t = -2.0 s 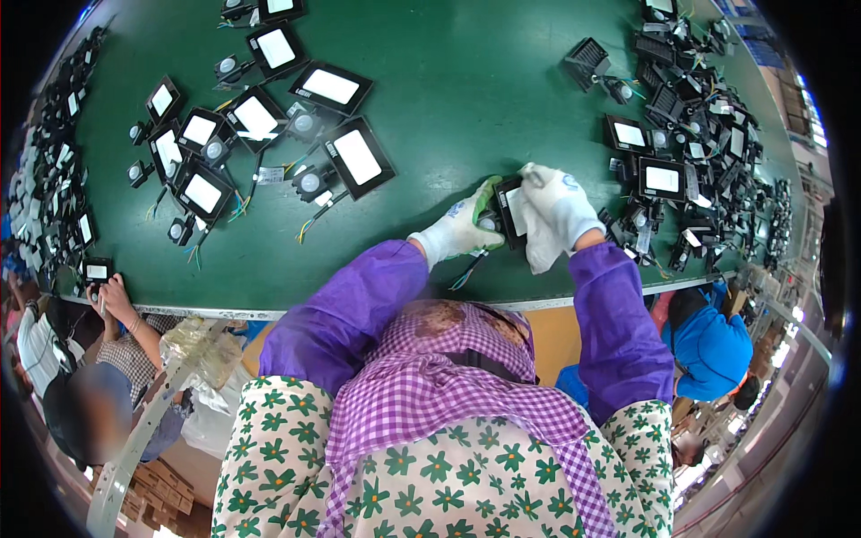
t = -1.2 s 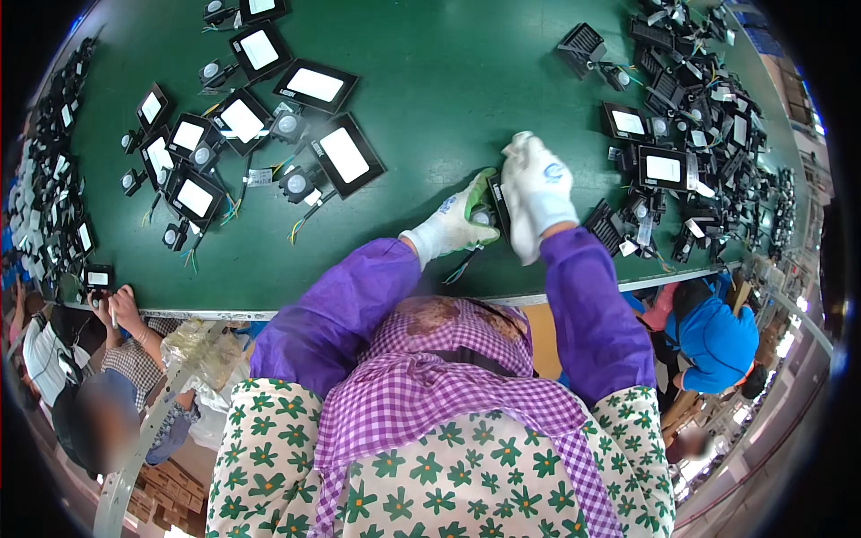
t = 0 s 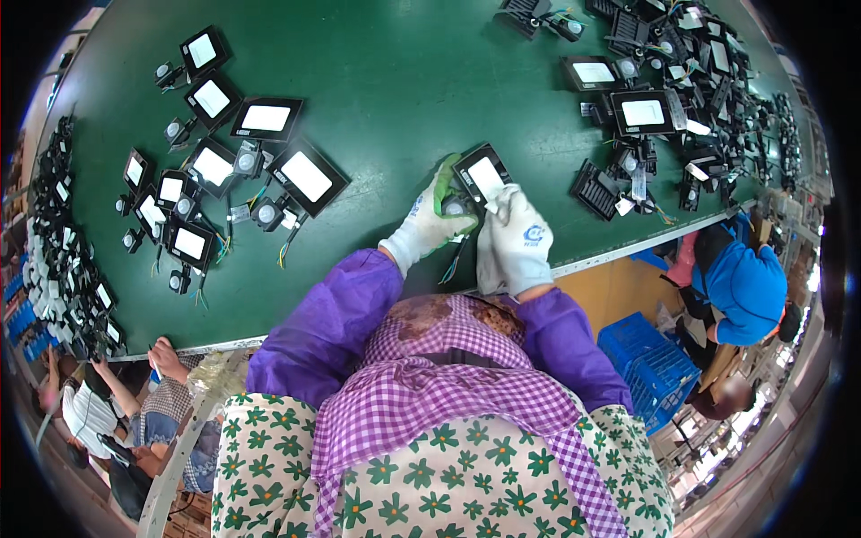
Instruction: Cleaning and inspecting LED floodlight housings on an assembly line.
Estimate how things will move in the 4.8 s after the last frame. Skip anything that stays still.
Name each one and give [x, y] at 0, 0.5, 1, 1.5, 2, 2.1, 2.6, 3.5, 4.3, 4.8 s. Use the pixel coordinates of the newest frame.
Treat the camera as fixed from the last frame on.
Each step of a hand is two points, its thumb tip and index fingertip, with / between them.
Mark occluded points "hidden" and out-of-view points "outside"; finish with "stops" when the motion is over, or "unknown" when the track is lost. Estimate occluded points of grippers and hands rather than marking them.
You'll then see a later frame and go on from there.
white wiping cloth: [490, 256] [480, 186] [534, 212] [484, 176] [490, 249] [486, 255] [525, 240] [518, 235] [521, 214] [504, 226]
black floodlight with sensor: [484, 176] [457, 183] [480, 181] [474, 187] [383, 111] [331, 112] [266, 122] stops
black floodlight with sensor: [525, 11] [525, 11] [525, 11] [525, 11] [525, 11] [525, 11] [525, 11] [484, 122] [486, 188] [486, 181]
black floodlight with sensor: [265, 118] [265, 118] [265, 118] [265, 118] [265, 118] [254, 106] [212, 122] stops
black floodlight with sensor: [307, 176] [307, 176] [307, 176] [307, 176] [307, 176] [260, 179] [228, 187] stops
left hand: [469, 222]/[456, 158] [464, 222]/[454, 168] [465, 226]/[447, 163] [478, 225]/[455, 162] [370, 153]/[342, 119] [325, 150]/[298, 124] [506, 94]/[517, 48] [433, 131]/[426, 106] [475, 223]/[464, 203] [482, 226]/[460, 172]
right hand: [501, 201]/[511, 188] [471, 146]/[470, 138] [540, 164]/[553, 162] [475, 123]/[473, 122] [497, 202]/[507, 202] [495, 207]/[505, 204] [532, 206]/[536, 204] [528, 196]/[532, 192] [542, 178]/[545, 175] [510, 175]/[517, 168]

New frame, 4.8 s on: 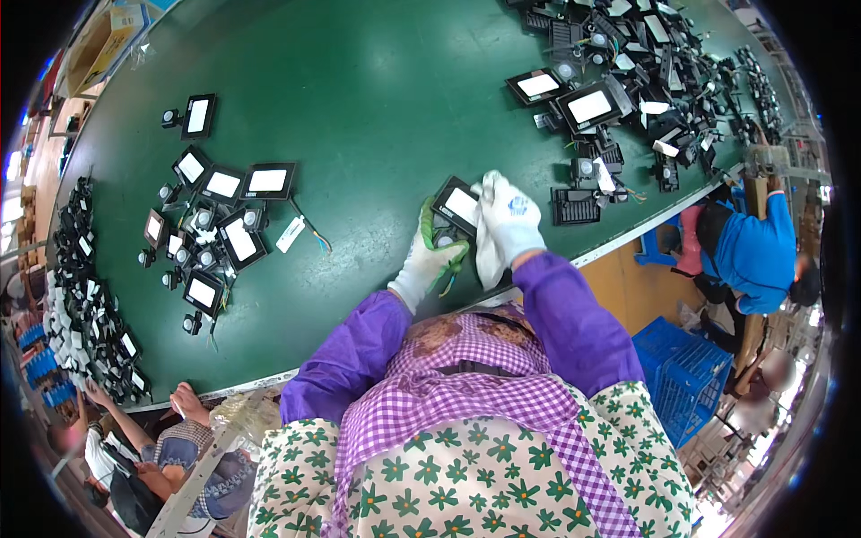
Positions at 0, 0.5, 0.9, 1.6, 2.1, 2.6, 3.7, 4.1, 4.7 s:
white wiping cloth: [487, 245] [492, 266] [456, 202] [460, 211] [478, 204] [480, 195] [565, 266] [497, 282] [504, 277]
black floodlight with sensor: [461, 206] [467, 207] [453, 215] [452, 218] [472, 214] [477, 214] [320, 221] [332, 221] [332, 221]
black floodlight with sensor: [576, 206] [576, 206] [576, 206] [576, 206] [576, 206] [576, 206] [576, 206] [511, 174] [500, 178]
left hand: [465, 247]/[439, 203] [466, 247]/[439, 203] [466, 247]/[438, 201] [467, 246]/[447, 200] [475, 244]/[454, 191] [469, 246]/[447, 195] [312, 242]/[280, 201] [520, 176]/[507, 123] [516, 183]/[509, 151]
right hand: [482, 197]/[490, 190] [488, 214]/[496, 212] [448, 182]/[446, 169] [443, 173]/[442, 169] [454, 163]/[453, 155] [462, 168]/[466, 152] [595, 221]/[600, 220] [510, 239]/[515, 230] [517, 240]/[534, 233]

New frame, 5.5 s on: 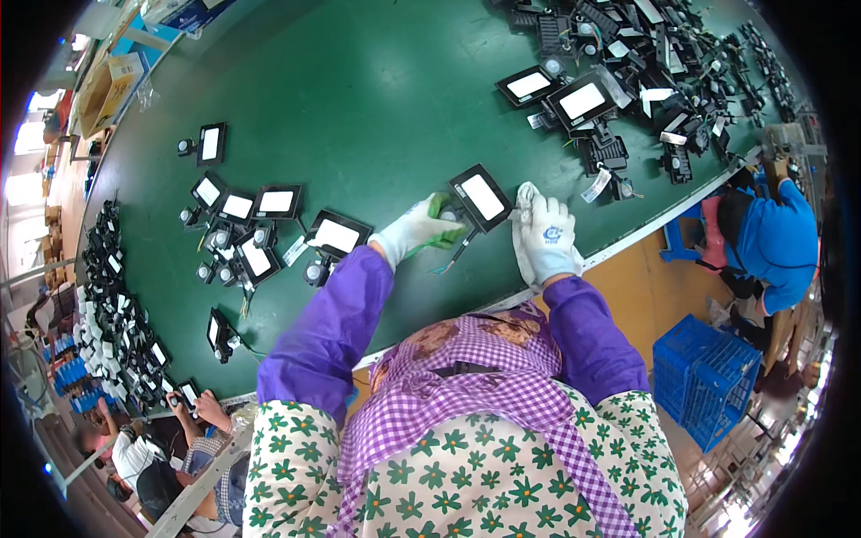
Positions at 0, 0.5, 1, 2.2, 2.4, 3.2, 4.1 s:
white wiping cloth: [523, 239] [497, 263] [488, 252] [498, 215] [501, 246] [486, 237] [598, 165]
black floodlight with sensor: [482, 196] [482, 204] [470, 207] [483, 213] [481, 213] [470, 218] [312, 213]
left hand: [461, 230]/[456, 206] [472, 245]/[453, 200] [469, 244]/[456, 188] [473, 249]/[460, 197] [473, 249]/[459, 194] [473, 251]/[463, 203] [313, 251]/[299, 233]
right hand: [529, 211]/[538, 200] [493, 226]/[505, 213] [476, 193]/[483, 188] [483, 160]/[493, 158] [490, 191]/[501, 180] [475, 187]/[484, 180] [613, 113]/[612, 103]

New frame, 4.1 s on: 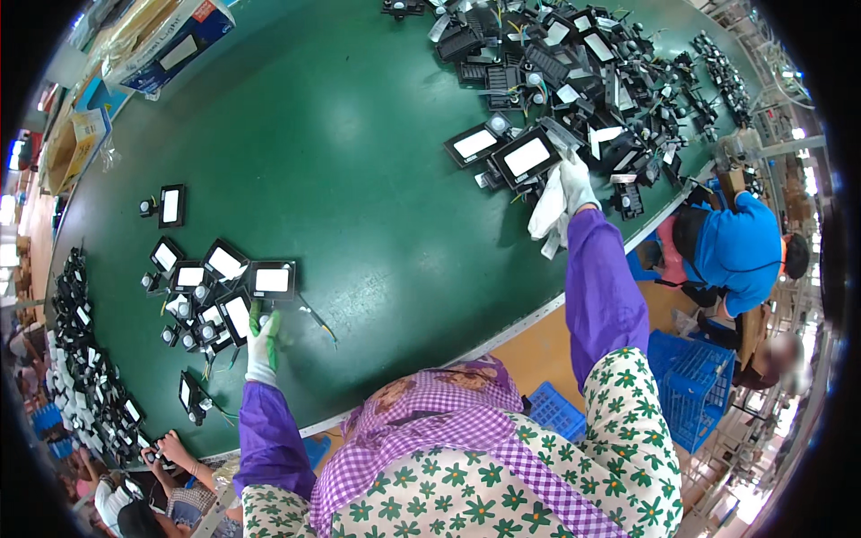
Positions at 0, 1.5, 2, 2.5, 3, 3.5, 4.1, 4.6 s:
white wiping cloth: [549, 211] [434, 317] [407, 328] [429, 315] [456, 319] [426, 326] [414, 302] [425, 289]
black floodlight with sensor: [526, 157] [410, 289] [387, 288] [397, 292] [414, 294] [409, 283] [405, 291] [420, 295]
left hand: [275, 316]/[261, 298] [394, 313]/[379, 289] [349, 308]/[337, 275] [378, 311]/[358, 301] [401, 330]/[391, 288] [408, 326]/[392, 285] stops
right hand: [562, 158]/[561, 147] [434, 270]/[437, 254] [395, 286]/[407, 264] [423, 272]/[440, 254] [447, 288]/[455, 278] [411, 300]/[408, 280] [392, 271]/[394, 256] [401, 252]/[409, 247]

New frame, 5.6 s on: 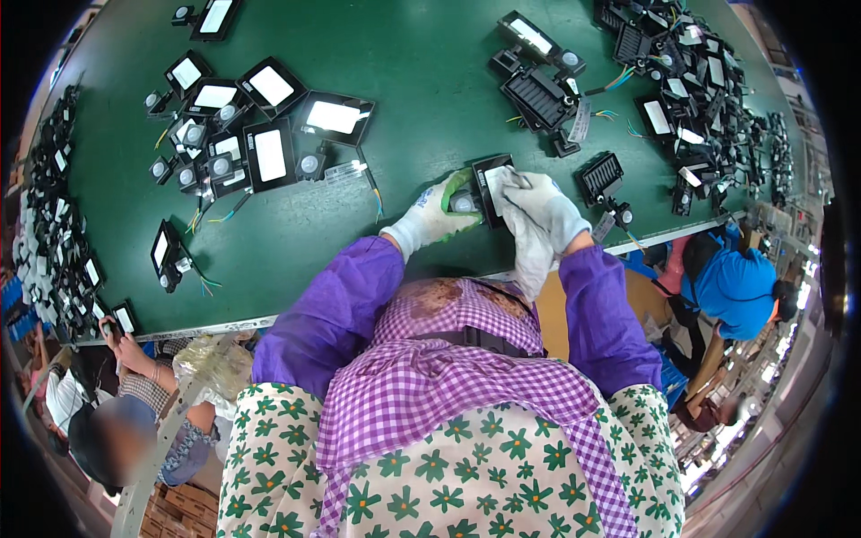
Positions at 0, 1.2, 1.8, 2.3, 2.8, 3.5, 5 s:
white wiping cloth: [527, 242] [492, 250] [501, 197] [506, 201] [512, 245] [513, 232] [500, 228]
black floodlight with sensor: [332, 117] [332, 117] [332, 117] [332, 117] [310, 108] [191, 142] [191, 142]
black floodlight with sensor: [496, 188] [492, 178] [486, 192] [488, 188] [387, 96] [245, 111] [245, 111]
black floodlight with sensor: [530, 35] [530, 35] [530, 35] [530, 35] [530, 35] [530, 35] [454, 175]
left hand: [476, 222]/[472, 179] [480, 220]/[473, 169] [477, 225]/[473, 175] [469, 219]/[462, 174] [372, 132]/[355, 113] [418, 103]/[391, 63] [425, 203]/[414, 182]
right hand: [500, 185]/[503, 186] [489, 186]/[495, 185] [493, 138]/[497, 144] [502, 147]/[510, 142] [521, 208]/[528, 207] [514, 213]/[522, 203] [501, 234]/[514, 211]

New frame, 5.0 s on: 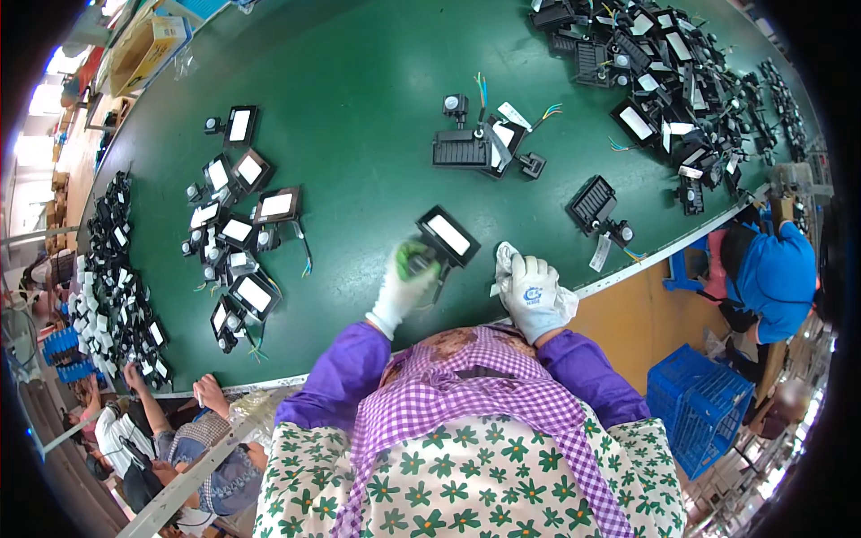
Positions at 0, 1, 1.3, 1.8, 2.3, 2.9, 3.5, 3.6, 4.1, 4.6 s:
white wiping cloth: [506, 276] [520, 283] [530, 287] [516, 267] [509, 264] [495, 280] [471, 218] [473, 246] [502, 268] [493, 279]
black floodlight with sensor: [448, 235] [475, 266] [472, 264] [481, 263] [486, 241] [487, 241] [488, 261] [477, 262] [484, 253] [499, 243]
left hand: [432, 264]/[421, 247] [431, 291]/[439, 268] [450, 279]/[430, 263] [460, 289]/[458, 265] [486, 277]/[474, 258] [486, 285]/[478, 262] [478, 286]/[476, 265] [477, 287]/[476, 265] [481, 286]/[480, 264] [483, 286]/[481, 256]
right hand: [511, 281]/[519, 257] [541, 274]/[544, 256] [579, 268]/[579, 253] [517, 271]/[528, 247] [507, 238]/[517, 224] [486, 262]/[496, 248] [468, 217]/[471, 208] [474, 245]/[474, 227] [496, 241]/[505, 232] [479, 263]/[486, 247]

